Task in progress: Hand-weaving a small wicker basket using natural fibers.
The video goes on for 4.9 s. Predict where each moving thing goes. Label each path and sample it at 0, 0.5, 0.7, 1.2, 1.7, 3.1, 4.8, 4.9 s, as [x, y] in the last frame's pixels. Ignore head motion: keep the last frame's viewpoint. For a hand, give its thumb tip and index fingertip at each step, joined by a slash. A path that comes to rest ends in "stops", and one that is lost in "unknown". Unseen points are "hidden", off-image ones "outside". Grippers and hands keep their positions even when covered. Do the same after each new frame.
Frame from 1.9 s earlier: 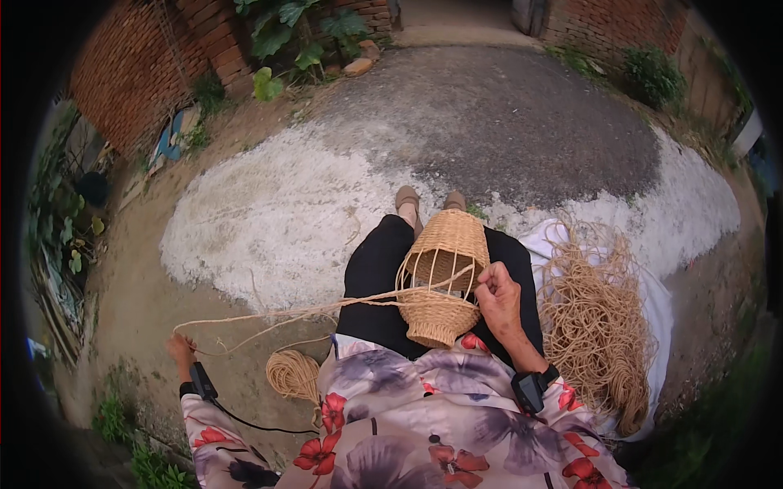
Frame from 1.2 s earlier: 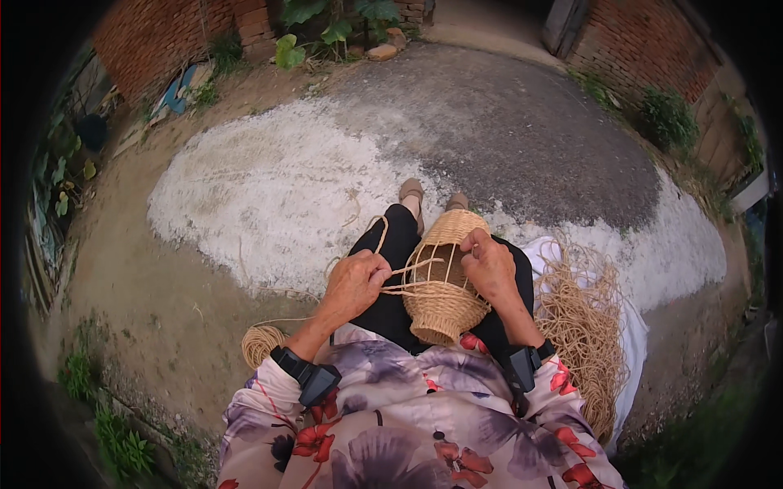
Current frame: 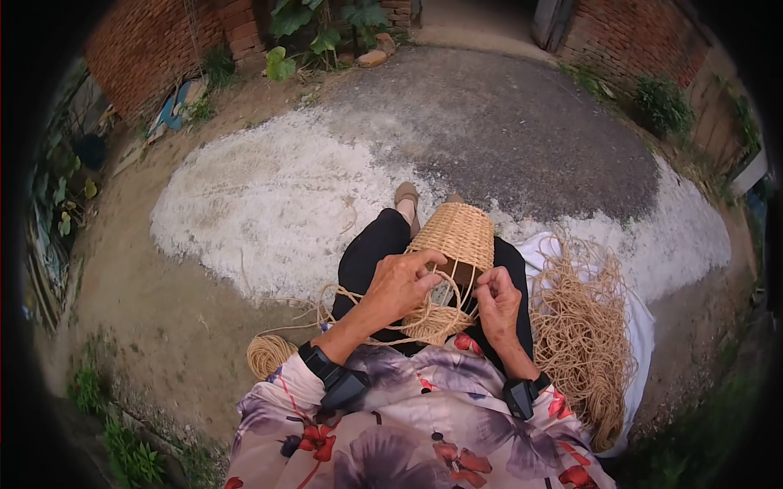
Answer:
long tan fiber weaving strand: [445, 281] [424, 288] [428, 286] [400, 320] [295, 270] [367, 294] [407, 287] [406, 285]
left hand: [433, 276]/[437, 263] [414, 280]/[414, 277] [412, 273]/[423, 267] [421, 282]/[429, 266] [195, 245]/[197, 236] [305, 280]/[298, 268] [413, 271]/[415, 261] [410, 269]/[412, 261]
right hand: [482, 284]/[483, 283] [485, 286]/[486, 284] [487, 285]/[491, 283] [462, 271]/[465, 258] [475, 274]/[477, 265] [473, 272]/[473, 268] [484, 280]/[485, 278] [485, 280]/[486, 278]

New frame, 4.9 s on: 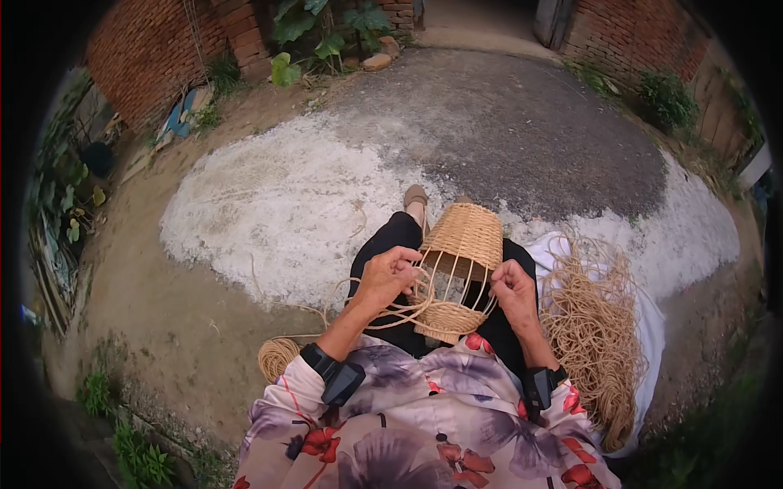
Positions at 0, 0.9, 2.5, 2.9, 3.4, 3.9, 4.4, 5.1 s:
long tan fiber weaving strand: [416, 289] [367, 302] [385, 286] [378, 279] [371, 266] [372, 273] [391, 251] [393, 253]
left hand: [419, 273]/[421, 264] [429, 275]/[433, 265] [366, 284]/[362, 283] [346, 275]/[346, 272] [393, 293]/[396, 270] [393, 289]/[392, 292] [420, 271]/[421, 270] [417, 270]/[422, 268]
right hand: [494, 282]/[495, 280] [480, 283]/[482, 270] [484, 283]/[486, 276] [484, 283]/[486, 278] [485, 283]/[485, 278] [494, 284]/[495, 282] stops

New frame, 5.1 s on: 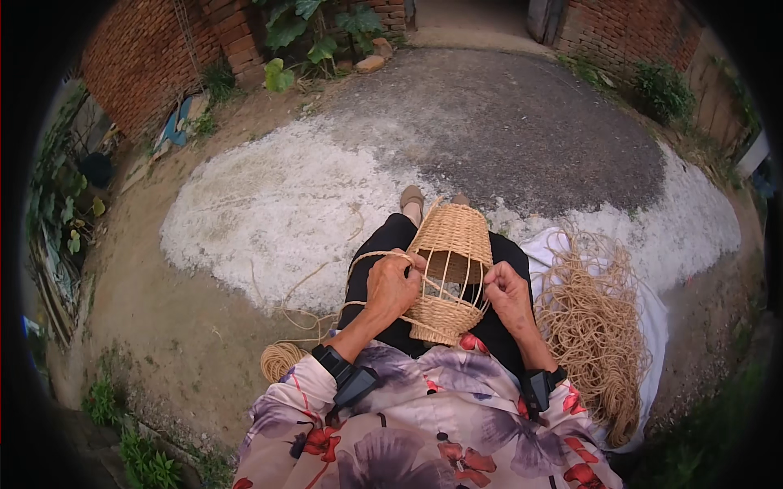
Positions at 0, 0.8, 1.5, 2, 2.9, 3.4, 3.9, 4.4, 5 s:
long tan fiber weaving strand: [389, 253] [387, 242] [405, 237] [437, 253] [447, 257] [447, 261] [435, 266] [397, 247] [371, 252]
left hand: [412, 270]/[417, 267] [393, 276]/[390, 278] [421, 268]/[414, 273] [426, 254]/[424, 259] [438, 263]/[436, 244] [435, 263]/[438, 243] [408, 270]/[408, 250] [362, 253]/[364, 230] [295, 269]/[295, 256]
right hand: [488, 285]/[488, 284] [491, 285]/[492, 283] [474, 268]/[481, 261] [474, 273]/[475, 265] [478, 280]/[479, 277] stops

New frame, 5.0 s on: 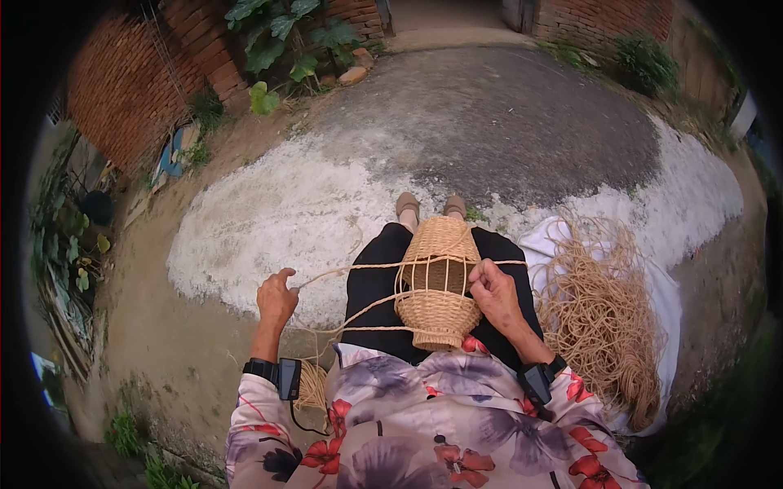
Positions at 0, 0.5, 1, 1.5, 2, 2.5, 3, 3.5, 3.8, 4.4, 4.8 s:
small woven wicker basket: [438, 281] [441, 281] [433, 286] [436, 255] [440, 261] [443, 275] stops
long tan fiber weaving strand: [361, 267] [357, 264] [368, 301] [420, 320] [341, 261] [439, 282] [385, 293] [384, 246] [386, 241] [392, 251] [380, 253]
left hand: [292, 290]/[292, 278] [296, 280]/[296, 282] [307, 298]/[304, 291] [407, 331]/[406, 323] [279, 285]/[277, 271] [419, 283]/[427, 274] [391, 304]/[398, 302] [414, 262]/[411, 268] [439, 271]/[433, 265] [389, 287]/[388, 284] [418, 275]/[415, 269]
right hand: [473, 283]/[473, 280] [477, 283]/[477, 279] [431, 263]/[431, 251] [475, 251]/[472, 251] [486, 264]/[486, 265] [475, 280]/[474, 282] [473, 288]/[471, 291] stops

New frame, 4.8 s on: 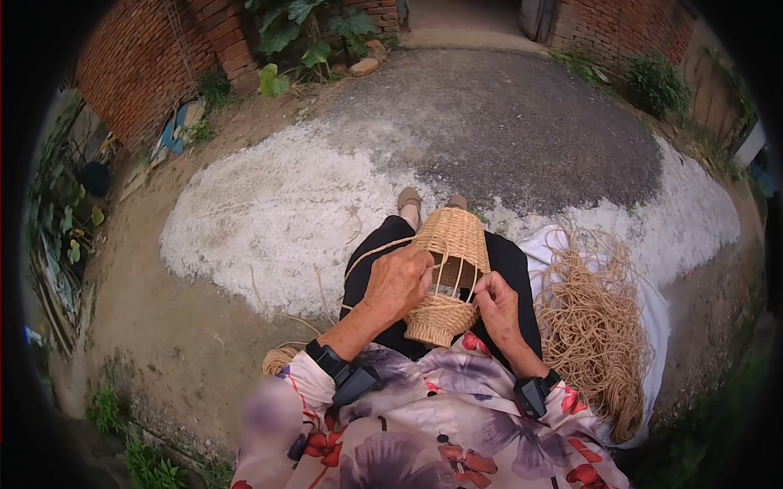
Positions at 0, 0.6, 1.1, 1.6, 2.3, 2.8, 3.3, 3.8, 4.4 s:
long tan fiber weaving strand: [391, 243] [390, 249] [405, 248] [426, 245] [515, 288] [445, 269] [444, 266] [384, 255] [445, 253]
left hand: [427, 269]/[425, 263] [415, 266]/[412, 263] [420, 276]/[428, 264] [417, 281]/[418, 273] [393, 282]/[392, 277] [403, 278]/[403, 277] [415, 272]/[417, 266] [336, 260]/[336, 253] [423, 258]/[421, 255]
right hand: [479, 291]/[477, 292] [480, 292]/[480, 292] [463, 286]/[466, 271] [462, 255]/[468, 239] [614, 297]/[615, 309] [479, 267]/[483, 258] [460, 295]/[461, 289] stops

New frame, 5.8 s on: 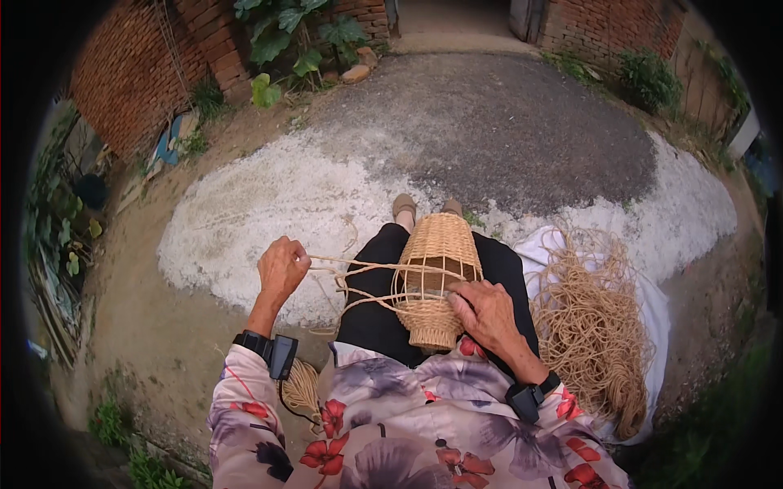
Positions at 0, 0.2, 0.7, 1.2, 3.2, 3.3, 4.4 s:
small woven wicker basket: [438, 280] [439, 280] [435, 280] [439, 280] [444, 212] [447, 206] [455, 234]
long tan fiber weaving strand: [361, 263] [309, 283] [452, 200] [487, 264] [265, 270] [264, 266] [448, 246]
left hand: [304, 258]/[302, 259] [197, 283]/[193, 284] [373, 270]/[381, 264] [405, 289]/[404, 285] [200, 269]/[200, 254] [197, 267]/[198, 253] [422, 242]/[427, 231]
right hand: [453, 301]/[455, 293] [454, 301]/[457, 293] [478, 277]/[506, 237] [538, 266]/[536, 259] [487, 236]/[487, 225] [489, 233]/[489, 223] [489, 258]/[491, 252]

